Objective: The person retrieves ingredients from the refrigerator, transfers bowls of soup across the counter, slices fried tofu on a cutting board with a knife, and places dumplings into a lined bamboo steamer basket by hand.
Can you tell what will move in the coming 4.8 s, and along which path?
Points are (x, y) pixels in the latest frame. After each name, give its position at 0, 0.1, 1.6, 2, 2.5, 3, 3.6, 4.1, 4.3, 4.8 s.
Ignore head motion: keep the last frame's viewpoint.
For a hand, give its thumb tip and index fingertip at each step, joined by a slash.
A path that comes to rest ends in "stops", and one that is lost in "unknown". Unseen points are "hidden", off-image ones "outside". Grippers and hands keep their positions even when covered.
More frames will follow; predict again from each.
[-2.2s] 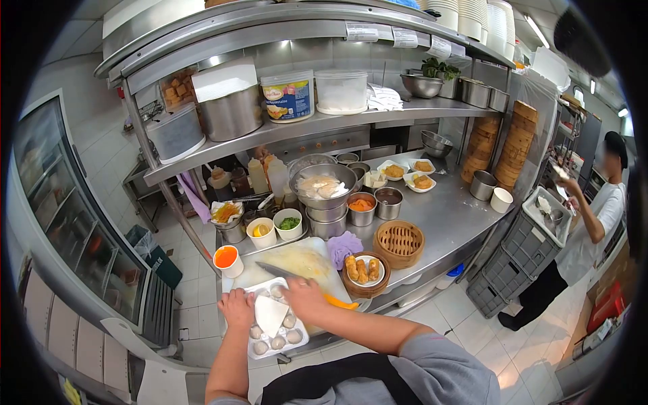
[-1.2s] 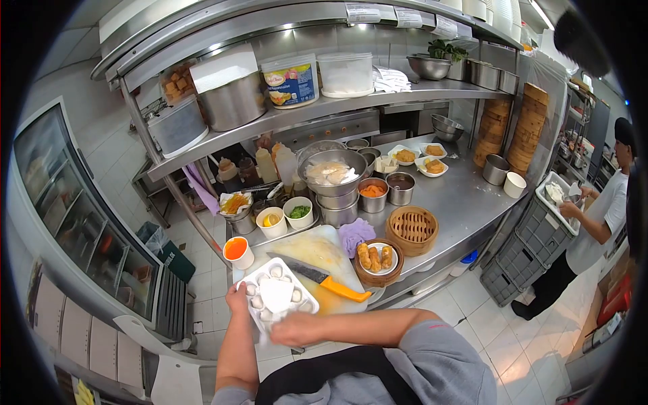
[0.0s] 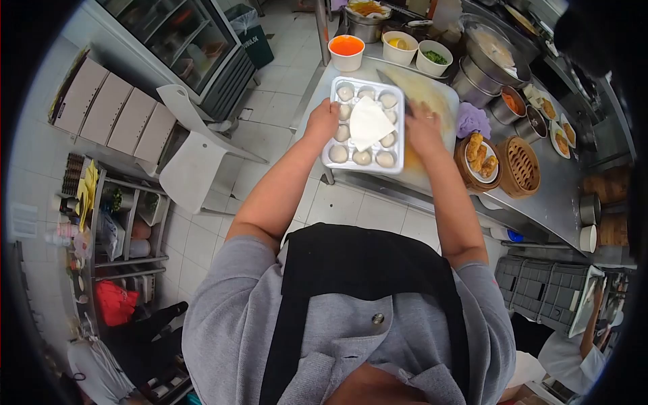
folded stack of white paper liners: (369, 124) (366, 115) (361, 126) (364, 123) (359, 125) (354, 122) (518, 140) (549, 159) (542, 159) (514, 147)
white dumpling: (388, 99) (381, 93) (383, 95) (383, 95) (385, 93) (454, 138) (525, 168) (561, 188) hidden hidden
left hand: (337, 101)/(335, 104) (333, 99)/(329, 103) (351, 101)/(344, 80) (354, 124)/(351, 103) (353, 123)/(354, 104) (351, 111)/(344, 94) (513, 123)/(501, 117) (533, 145)/(537, 131) (526, 171)/(534, 146) (520, 131)/(516, 124)
right hand: (408, 118)/(407, 101) (417, 110)/(416, 96) (385, 103)/(388, 85) (389, 104)/(387, 90) (387, 102)/(387, 83) (448, 117)/(442, 117) (524, 153)/(528, 155) (560, 171)/(560, 175) (559, 163)/(559, 167) (552, 166)/(552, 167)

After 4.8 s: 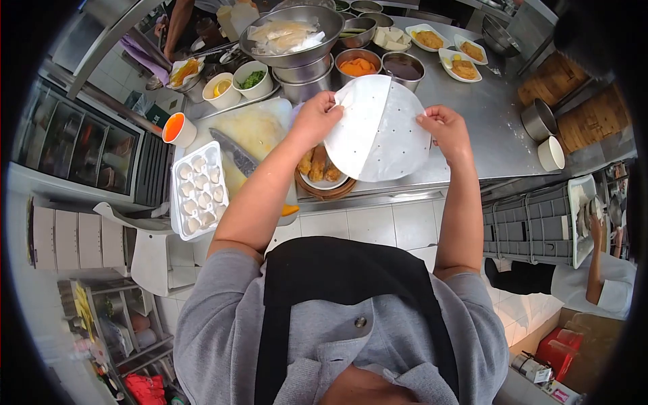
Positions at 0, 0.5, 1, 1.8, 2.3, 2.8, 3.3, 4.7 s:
folded stack of white paper liners: (354, 126) (258, 131) (251, 139) stops
round perforated paper steamer liner: (399, 132) (397, 123) (384, 124) (394, 134) (395, 134) (396, 138) hidden (381, 131)
left hand: (344, 106)/(342, 98) (232, 125)/(224, 110) (231, 124)/(223, 105) (373, 145)/(393, 122) (377, 149)/(395, 119) (371, 139)/(374, 133) (172, 181)/(166, 181) (170, 158)/(180, 155)
right hand: (420, 115)/(424, 115) (422, 110)/(428, 100) (417, 99)/(420, 95) (404, 152)/(403, 124) (407, 148)/(410, 124) (410, 127)/(405, 108) (320, 127)/(320, 112) (183, 169)/(189, 147)

